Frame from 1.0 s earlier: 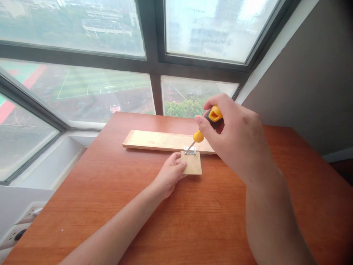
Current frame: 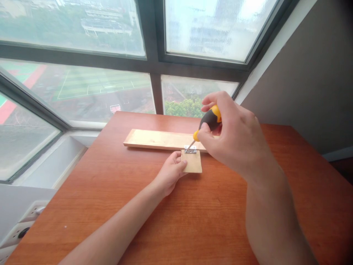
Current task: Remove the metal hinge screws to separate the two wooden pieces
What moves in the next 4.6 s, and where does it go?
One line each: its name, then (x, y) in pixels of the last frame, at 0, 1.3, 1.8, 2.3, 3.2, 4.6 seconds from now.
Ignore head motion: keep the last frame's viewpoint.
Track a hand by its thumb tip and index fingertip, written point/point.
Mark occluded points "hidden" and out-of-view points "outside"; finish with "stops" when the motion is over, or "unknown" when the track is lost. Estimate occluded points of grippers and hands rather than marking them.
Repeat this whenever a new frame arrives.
right hand: (208, 125)/(202, 107) (199, 122)/(206, 114) (202, 120)/(205, 115) (197, 123)/(204, 110) (203, 126)/(202, 111) (211, 122)/(203, 106)

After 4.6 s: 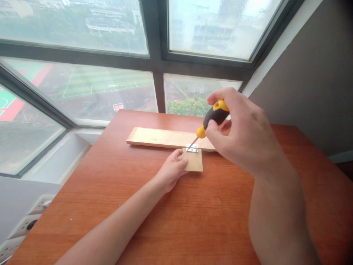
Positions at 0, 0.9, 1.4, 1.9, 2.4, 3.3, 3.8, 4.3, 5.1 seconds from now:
yellow and black screwdriver: (206, 126) (204, 127) (205, 127) (204, 127) (203, 127) (201, 126) (204, 126) (219, 128) (222, 136)
small metal screw: (188, 150) (187, 151) (187, 151) (187, 151) (187, 151) (187, 151) (187, 151) (196, 155) (210, 172)
right hand: (213, 120)/(205, 104) (212, 129)/(203, 104) (209, 125)/(204, 106) (206, 126)/(205, 109) (205, 122)/(208, 106) (206, 123)/(202, 103) (207, 117)/(207, 99) (222, 116)/(224, 98) (219, 122)/(224, 119)

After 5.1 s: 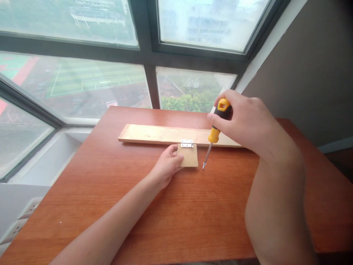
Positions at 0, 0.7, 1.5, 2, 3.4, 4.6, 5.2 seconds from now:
yellow and black screwdriver: (216, 130) (218, 130) (228, 143) (237, 144) (234, 162) (230, 161) (246, 167)
small metal screw: (204, 167) (203, 167) (205, 164) (205, 164) (185, 156) (191, 160) (202, 163)
right hand: (212, 116)/(217, 112) (214, 115)/(226, 113) (230, 136)/(234, 122) (236, 135)/(252, 125) (252, 159)/(254, 159) (245, 157)/(247, 156) (261, 164)/(266, 163)

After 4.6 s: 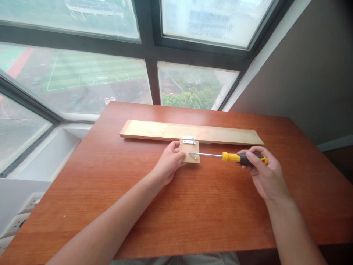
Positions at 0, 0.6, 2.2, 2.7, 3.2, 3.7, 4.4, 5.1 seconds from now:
yellow and black screwdriver: (232, 158) (247, 163) (244, 164) (254, 161) (237, 141) (216, 116) stops
small metal screw: (192, 156) (203, 160) (201, 163) stops
right hand: (247, 153)/(249, 153) (263, 161)/(268, 159) (259, 164)/(267, 162) (272, 165)/(277, 161) unknown

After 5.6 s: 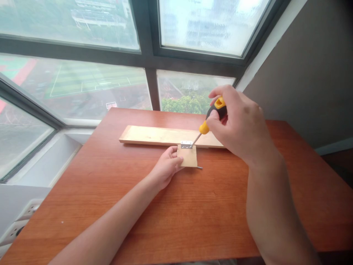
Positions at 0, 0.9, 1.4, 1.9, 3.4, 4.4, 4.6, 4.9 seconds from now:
right hand: (215, 113)/(209, 99) (211, 114)/(204, 98) (213, 114)/(203, 99) (209, 115)/(205, 102) (210, 115)/(205, 100) (213, 114)/(207, 96) (211, 114)/(208, 92) (214, 113)/(207, 91)

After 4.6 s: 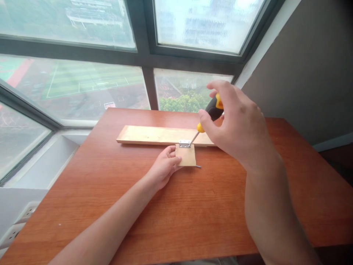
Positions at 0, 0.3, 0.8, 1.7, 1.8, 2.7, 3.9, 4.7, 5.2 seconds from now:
right hand: (208, 113)/(205, 90) (211, 112)/(204, 89) (211, 115)/(203, 95) (205, 106)/(207, 101) (208, 106)/(207, 100) (210, 108)/(210, 95) (207, 111)/(208, 93) (209, 110)/(208, 95) (212, 113)/(207, 94)

